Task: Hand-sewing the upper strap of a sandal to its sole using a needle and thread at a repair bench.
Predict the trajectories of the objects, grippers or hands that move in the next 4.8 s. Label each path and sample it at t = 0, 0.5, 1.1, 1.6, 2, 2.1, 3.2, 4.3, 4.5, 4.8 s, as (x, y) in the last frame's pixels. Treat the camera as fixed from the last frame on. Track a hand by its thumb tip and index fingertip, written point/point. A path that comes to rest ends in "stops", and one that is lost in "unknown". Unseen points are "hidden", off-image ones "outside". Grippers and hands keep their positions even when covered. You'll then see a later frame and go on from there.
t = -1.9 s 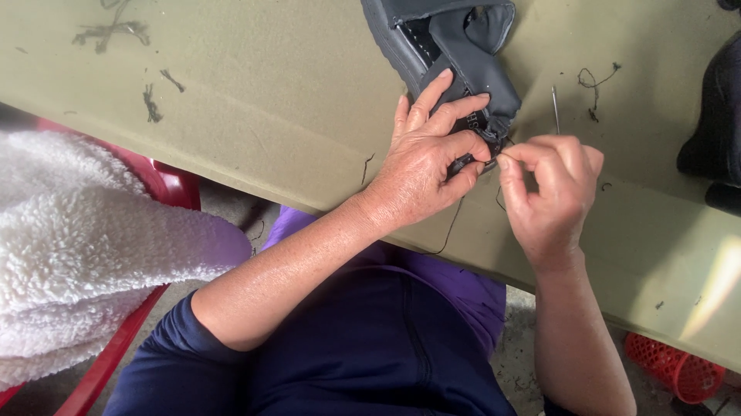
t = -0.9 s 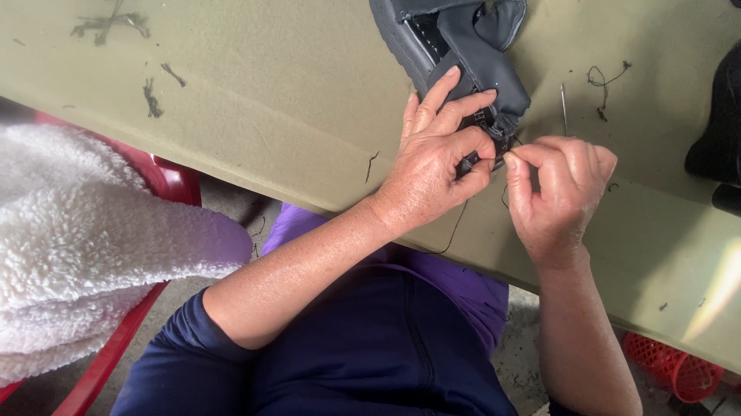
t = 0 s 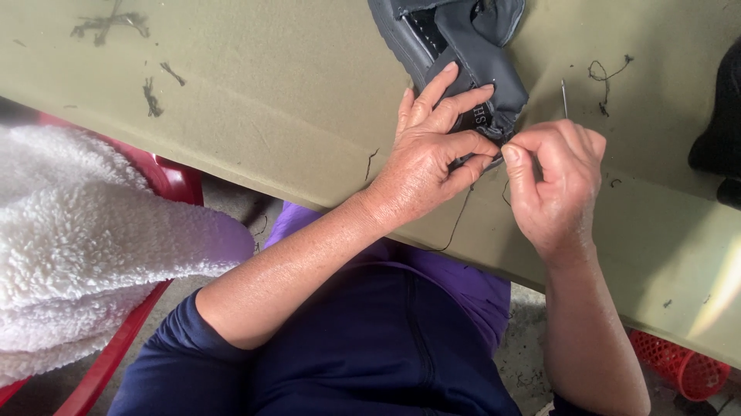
dark gray sandal: (455, 54) (456, 57) (461, 58) (471, 50) (470, 50) (468, 50) (463, 57) stops
left hand: (489, 159)/(493, 161) (489, 156)/(484, 164) (477, 146)/(490, 143) (490, 121)/(503, 139) (498, 112)/(498, 139) (497, 114)/(492, 139) (492, 143)/(478, 151) (491, 141)/(478, 147) (490, 143)/(474, 153) (492, 146)/(477, 153)
right hand: (515, 142)/(511, 155) (511, 148)/(510, 160) (505, 154)/(504, 160) (511, 148)/(510, 158) (511, 150)/(511, 160) (512, 152)/(510, 160) (507, 158)/(505, 156) (508, 167)/(500, 160) (500, 161)/(501, 159) (499, 159)/(500, 162)

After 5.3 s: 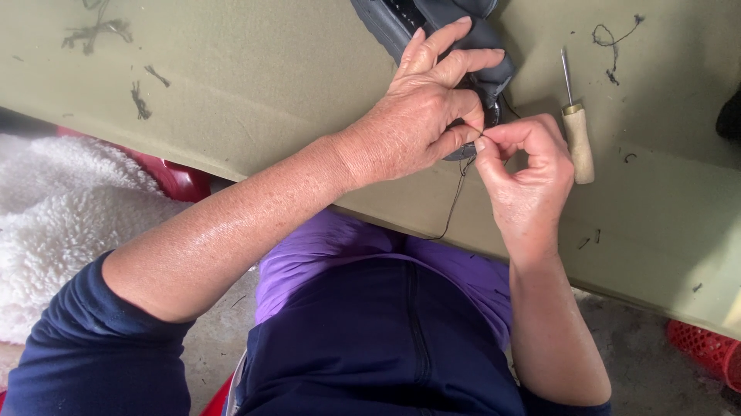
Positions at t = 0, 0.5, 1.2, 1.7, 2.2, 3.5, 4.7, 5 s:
dark gray sandal: (440, 35) (441, 35) (441, 36) (442, 38) (442, 36) (442, 22) (437, 24) (436, 20)
black sewing thread: (479, 134) (479, 134) (474, 138) (477, 135) (474, 144) (538, 116) (526, 101) (521, 89)
left hand: (473, 130)/(467, 137) (461, 129)/(460, 137) (480, 116)/(468, 132) (472, 121)/(455, 140) (473, 105)/(459, 117) (468, 112)/(461, 115) (454, 115)/(458, 82) (430, 113)/(489, 121)
right hand: (485, 137)/(487, 143) (486, 140)/(485, 133) (487, 139)/(485, 151) (487, 142)/(486, 151) (487, 137)/(489, 120) (567, 152)/(571, 142) (497, 135)/(489, 127) (523, 143)/(494, 141)

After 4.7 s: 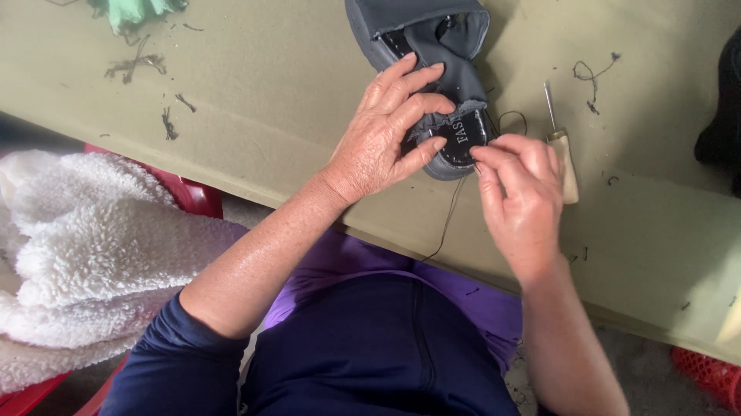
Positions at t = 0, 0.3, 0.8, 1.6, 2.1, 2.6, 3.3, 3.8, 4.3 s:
wooden-handled awl: (558, 142) (558, 142) (558, 146) (529, 200) (528, 210) (533, 204) (518, 204) (543, 193) (517, 191)
left hand: (444, 140)/(447, 111) (425, 137)/(475, 145) (422, 144)/(450, 157) (422, 139)/(442, 153) (420, 139)/(449, 149) (421, 141)/(451, 154) (423, 140)/(449, 146) (426, 139)/(447, 146) (429, 144)/(449, 152)
right hand: (483, 158)/(476, 150) (507, 165)/(481, 163) (555, 168)/(567, 141) (552, 215)/(525, 177) (547, 224)/(528, 191) (549, 219)/(533, 183) (535, 217)/(525, 186) (545, 215)/(558, 181) (520, 205)/(518, 182)

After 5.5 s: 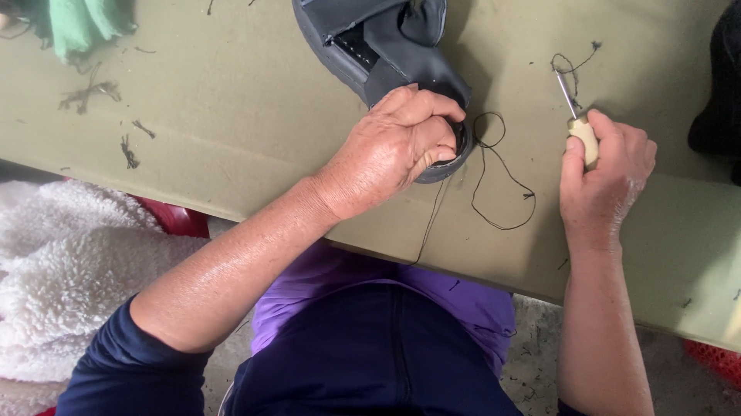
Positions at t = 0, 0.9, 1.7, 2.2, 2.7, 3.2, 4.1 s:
dark gray sandal: (391, 60) (382, 65) (369, 38) (368, 36) (366, 35) (355, 39) (348, 30)
black sewing thread: (486, 150) (477, 131) (485, 148) (487, 147) (487, 147) (487, 147) (453, 94)
left hand: (452, 147)/(443, 155) (404, 156)/(427, 150) (413, 141)/(402, 138) (423, 132)/(423, 138) (425, 141)/(410, 134) (406, 145)/(399, 144) (408, 144)/(398, 141)
right hand: (578, 144)/(589, 119) (437, 162)/(442, 168) (387, 133)/(392, 140) (545, 188)/(547, 178) (606, 202)/(597, 203) (468, 89)/(466, 84) (460, 100)/(462, 94)

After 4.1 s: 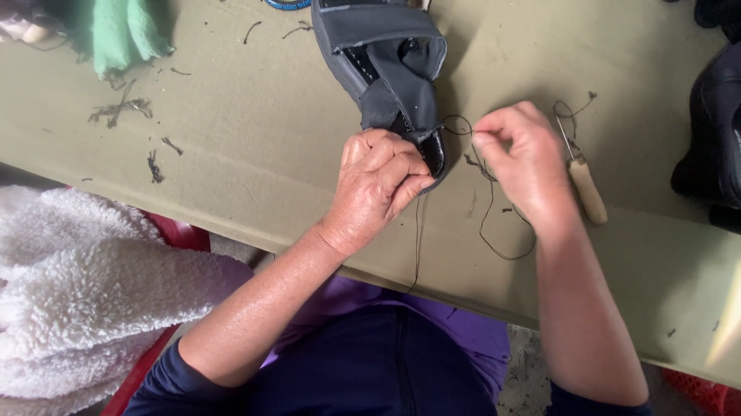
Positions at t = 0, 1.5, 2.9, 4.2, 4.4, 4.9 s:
dark gray sandal: (388, 75) (392, 85) (391, 83) (395, 85) (395, 83) (394, 89)
black sewing thread: (472, 134) (466, 163) (466, 166) (447, 172) (448, 170) (457, 184)
left hand: (435, 179)/(425, 175) (407, 184)/(413, 172) (418, 188)/(408, 177) (423, 175)/(421, 171) (425, 173)/(421, 170) (418, 189)/(423, 166)
right hand: (477, 140)/(480, 134) (459, 161)/(460, 158) (437, 180)/(440, 178) (438, 179)/(436, 177) (440, 179)/(439, 176) (468, 179)/(466, 180)

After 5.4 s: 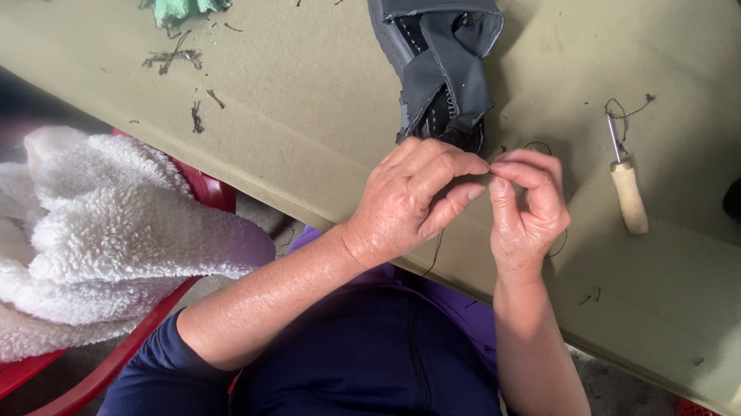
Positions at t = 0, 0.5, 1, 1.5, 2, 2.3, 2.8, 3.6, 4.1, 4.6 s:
black sewing thread: (491, 171) (467, 172) (463, 176) (470, 173) (465, 175) (465, 177) (475, 176) stops
left hand: (481, 188)/(485, 166) (438, 169)/(448, 159) (453, 180)/(454, 172) (448, 178)/(449, 178) (462, 176)/(464, 174) (464, 178)/(466, 176) (458, 164)/(467, 184) (464, 178)/(467, 180) (457, 166)/(462, 166) (462, 167)/(466, 164)
right hand: (495, 168)/(495, 166) (471, 174)/(476, 171) (467, 179)/(469, 173) (487, 168)/(488, 165) (473, 179)/(468, 172) (468, 179)/(470, 174) (488, 177)/(491, 174) (478, 176)/(486, 167) (473, 179)/(490, 163) (477, 179)/(483, 176)

